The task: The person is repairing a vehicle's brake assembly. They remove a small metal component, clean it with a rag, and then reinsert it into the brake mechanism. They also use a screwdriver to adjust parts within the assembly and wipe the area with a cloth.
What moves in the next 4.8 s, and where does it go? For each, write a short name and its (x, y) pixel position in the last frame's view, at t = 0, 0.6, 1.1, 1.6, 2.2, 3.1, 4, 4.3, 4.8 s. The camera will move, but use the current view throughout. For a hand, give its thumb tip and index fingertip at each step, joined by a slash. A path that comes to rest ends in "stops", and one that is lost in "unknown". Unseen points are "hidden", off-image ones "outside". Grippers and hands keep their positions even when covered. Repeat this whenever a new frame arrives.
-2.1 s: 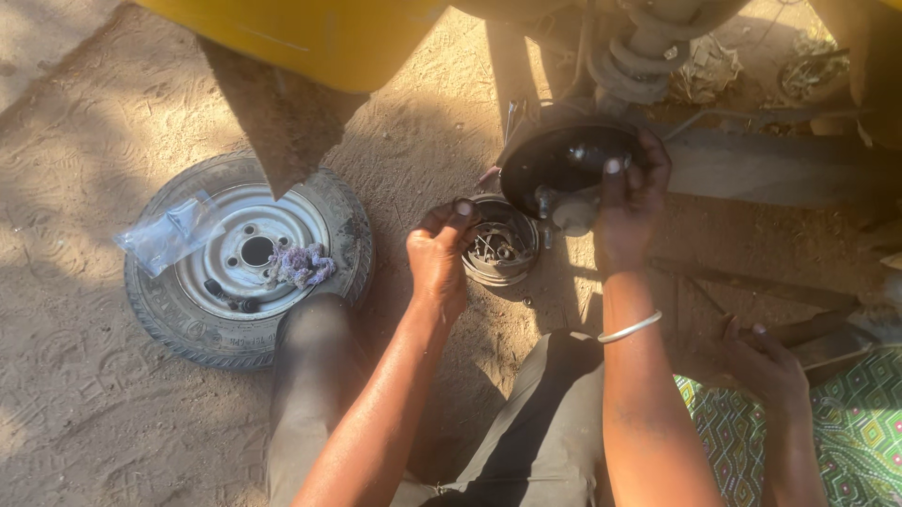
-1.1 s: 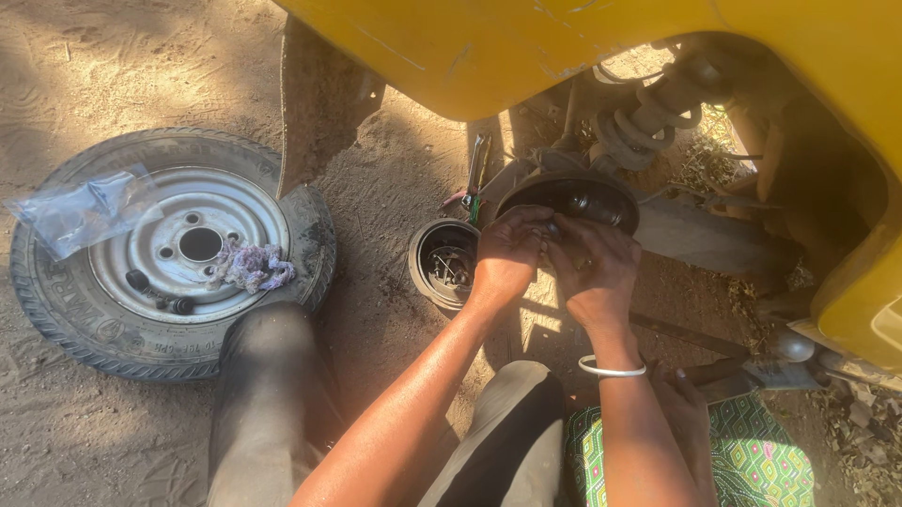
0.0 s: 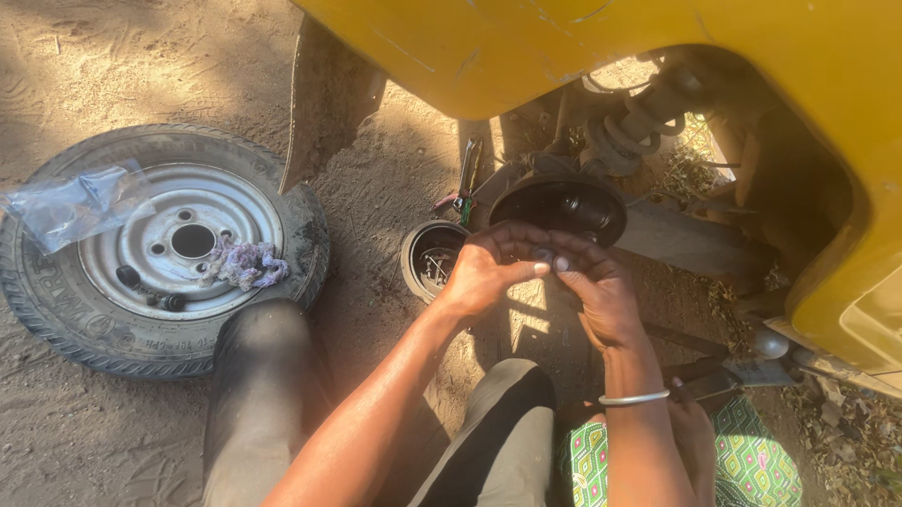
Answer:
small round piston with rubber cap: (543, 258) (469, 337) (447, 346) (460, 345) (489, 289) (531, 209) (528, 208) (527, 207) (518, 207)
left hand: (542, 272)/(541, 242) (462, 348)/(465, 322) (441, 345)/(446, 344) (460, 359)/(463, 356) (481, 232)/(479, 223) (527, 206)/(526, 196) (518, 211)/(523, 198) (516, 209)/(521, 192) (512, 202)/(519, 197)
right hand: (557, 263)/(553, 238) (482, 337)/(484, 294) (458, 346)/(463, 299) (471, 339)/(476, 285) (556, 293)/(564, 277) (563, 183)/(562, 179) (554, 189)/(553, 182) stops

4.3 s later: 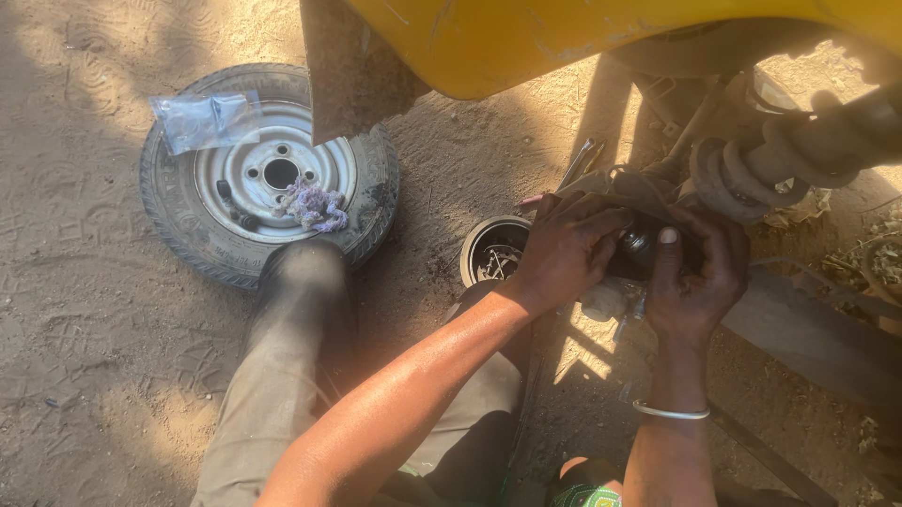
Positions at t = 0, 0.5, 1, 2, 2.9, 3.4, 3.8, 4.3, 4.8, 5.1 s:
small round piston with rubber cap: (630, 238) (623, 236) (618, 234) (619, 239) hidden hidden hidden hidden (619, 219) (624, 221)
left hand: (615, 236)/(629, 217) (618, 228)/(630, 225) (613, 231)/(625, 227) (614, 250)/(611, 246) (617, 249)/(627, 231) (631, 234)/(644, 218) (616, 231)/(627, 213) (620, 234)/(624, 224) (614, 236)/(622, 211) (620, 220)/(623, 221)
right hand: (668, 227)/(673, 216) (670, 225)/(672, 215) (672, 226)/(669, 210) (678, 233)/(671, 214) (646, 244)/(662, 207) (654, 233)/(655, 196) (649, 228)/(659, 194) (656, 232)/(650, 192) (672, 225)/(666, 193) (669, 225)/(664, 192)

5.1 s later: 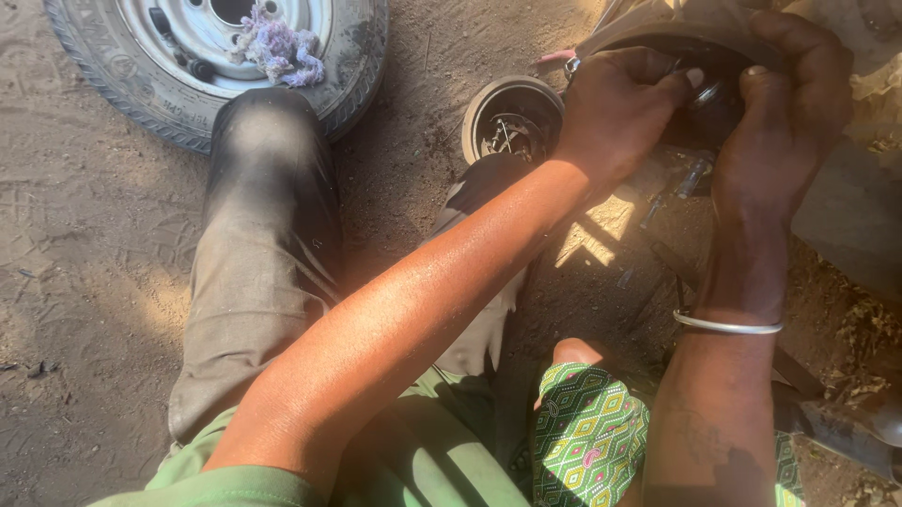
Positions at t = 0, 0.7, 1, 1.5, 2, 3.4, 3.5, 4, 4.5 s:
small round piston with rubber cap: (691, 83) (685, 89) (682, 92) (687, 92) (689, 91) (724, 131) (724, 131) (750, 140) (736, 143)
left hand: (691, 78)/(691, 82) (696, 65)/(700, 68) (688, 77)/(697, 76) (685, 93)/(687, 84) (670, 110)/(675, 93) (508, 158)/(516, 142) (588, 167)/(598, 139) (725, 136)/(710, 129) (716, 143)/(708, 144)
right hand: (758, 83)/(764, 33) (743, 97)/(740, 49) (748, 94)/(742, 48) (754, 87)/(749, 45) (769, 83)/(757, 39) (769, 167)/(795, 105) (762, 168)/(791, 102) (694, 148)/(817, 101) (705, 153)/(807, 104)

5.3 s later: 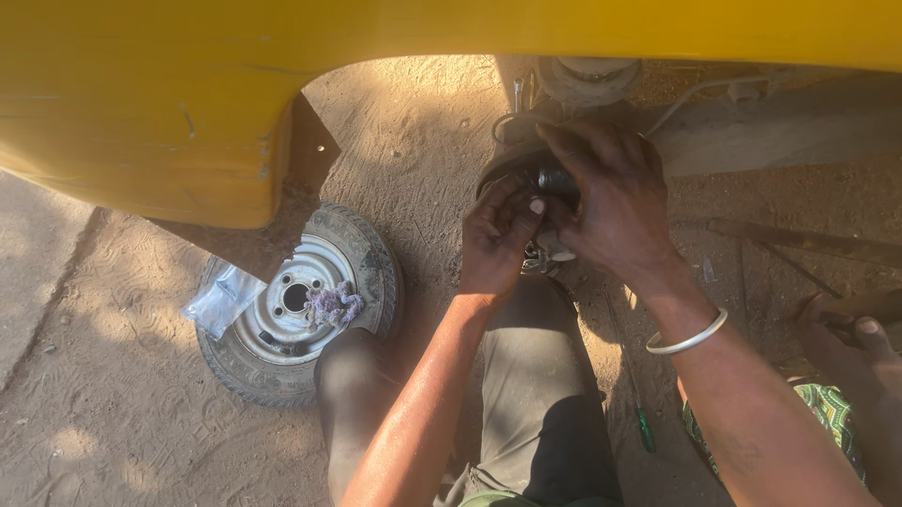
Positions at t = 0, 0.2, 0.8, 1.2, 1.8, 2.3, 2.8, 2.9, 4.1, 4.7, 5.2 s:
purple and white rag: (333, 306) (333, 306) (333, 306) (333, 306) (333, 306) (333, 306) (391, 332) (428, 387) (557, 455) (533, 413) (452, 347)
small round piston with rubber cap: (543, 179) (539, 180) (542, 186) (532, 195) hidden hidden hidden hidden hidden hidden hidden
metal piston with black seal: (293, 351) (293, 351) (293, 351) (293, 351) (293, 351) (293, 351) (293, 351) (293, 351) hidden (305, 367) (357, 370)
left hand: (538, 204)/(530, 174) (546, 213)/(528, 171) (543, 213)/(531, 165) (535, 214)/(537, 157) (355, 367)/(348, 350) (309, 352)/(297, 337) (359, 329)/(376, 335) (391, 383)/(405, 385) (329, 348)/(329, 338) (286, 378)/(297, 359) (427, 380)/(451, 364)
right hand: (553, 202)/(549, 129) (551, 201)/(546, 127) (550, 188)/(550, 126) (530, 195)/(543, 137) (507, 207)/(517, 135) (561, 419)/(564, 394) (539, 448)/(552, 390) (493, 450)/(512, 389) (577, 407)/(558, 392) (543, 409)/(515, 391) (410, 395)/(413, 372)

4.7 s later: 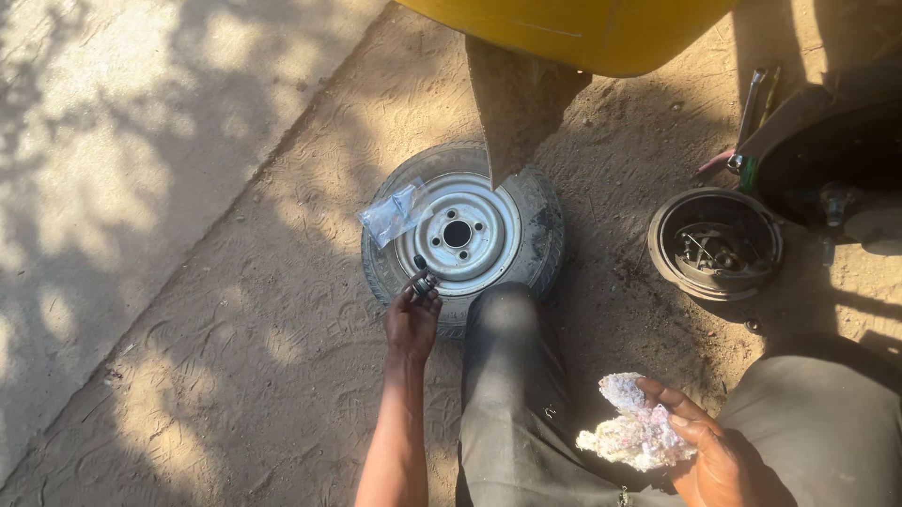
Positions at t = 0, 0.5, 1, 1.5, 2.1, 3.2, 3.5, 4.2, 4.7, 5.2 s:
purple and white rag: (637, 427) (570, 323) (683, 374) (652, 346) (473, 195) stops
metal piston with black seal: (424, 286) (481, 304) (558, 330) (510, 303) hidden (622, 391) (657, 404) hidden hidden hidden
small coil spring: (417, 268) (417, 268) (417, 268) (417, 268) (417, 268) (417, 268) (437, 279) (493, 312) (544, 342) hidden
left hand: (409, 287)/(423, 274) (559, 338)/(587, 334) (534, 317)/(577, 332) (479, 302)/(512, 300) (390, 264)/(393, 245) (530, 337)/(523, 325) (428, 262)/(409, 264) (414, 269)/(411, 269) (517, 336)/(513, 338) (529, 331)/(536, 323)
right hand: (682, 420)/(646, 390) (551, 341)/(555, 322) (639, 359)/(647, 326) (615, 337)/(621, 306) (554, 324)/(548, 292) (613, 382)/(595, 369) (672, 371)/(646, 375) (638, 366)/(611, 371) (571, 384)/(575, 350) outside

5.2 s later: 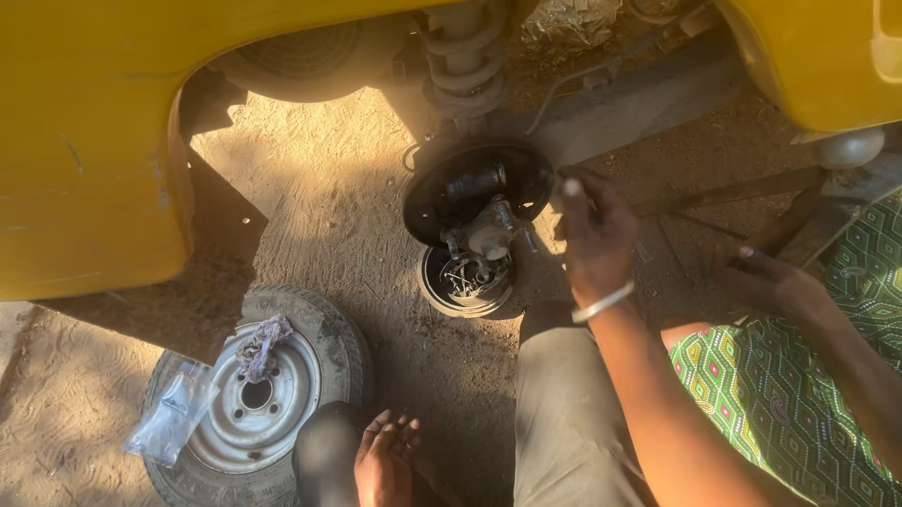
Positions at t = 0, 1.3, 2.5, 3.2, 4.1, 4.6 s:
metal piston with black seal: hidden (460, 386) (429, 421) (430, 422) (429, 407) (447, 428)
black rubber cap: hidden hidden (448, 402) (446, 397) (463, 397) (453, 426)
left hand: (386, 426)/(389, 412) (444, 404)/(457, 410) (449, 407)/(443, 407) (446, 397)/(435, 403) (401, 397)/(435, 400) (433, 394)/(450, 422)
right hand: (561, 194)/(557, 192) (459, 385)/(443, 357) (455, 402)/(459, 392) (455, 395)/(454, 381) (464, 400)/(458, 387) (463, 423)/(445, 416)

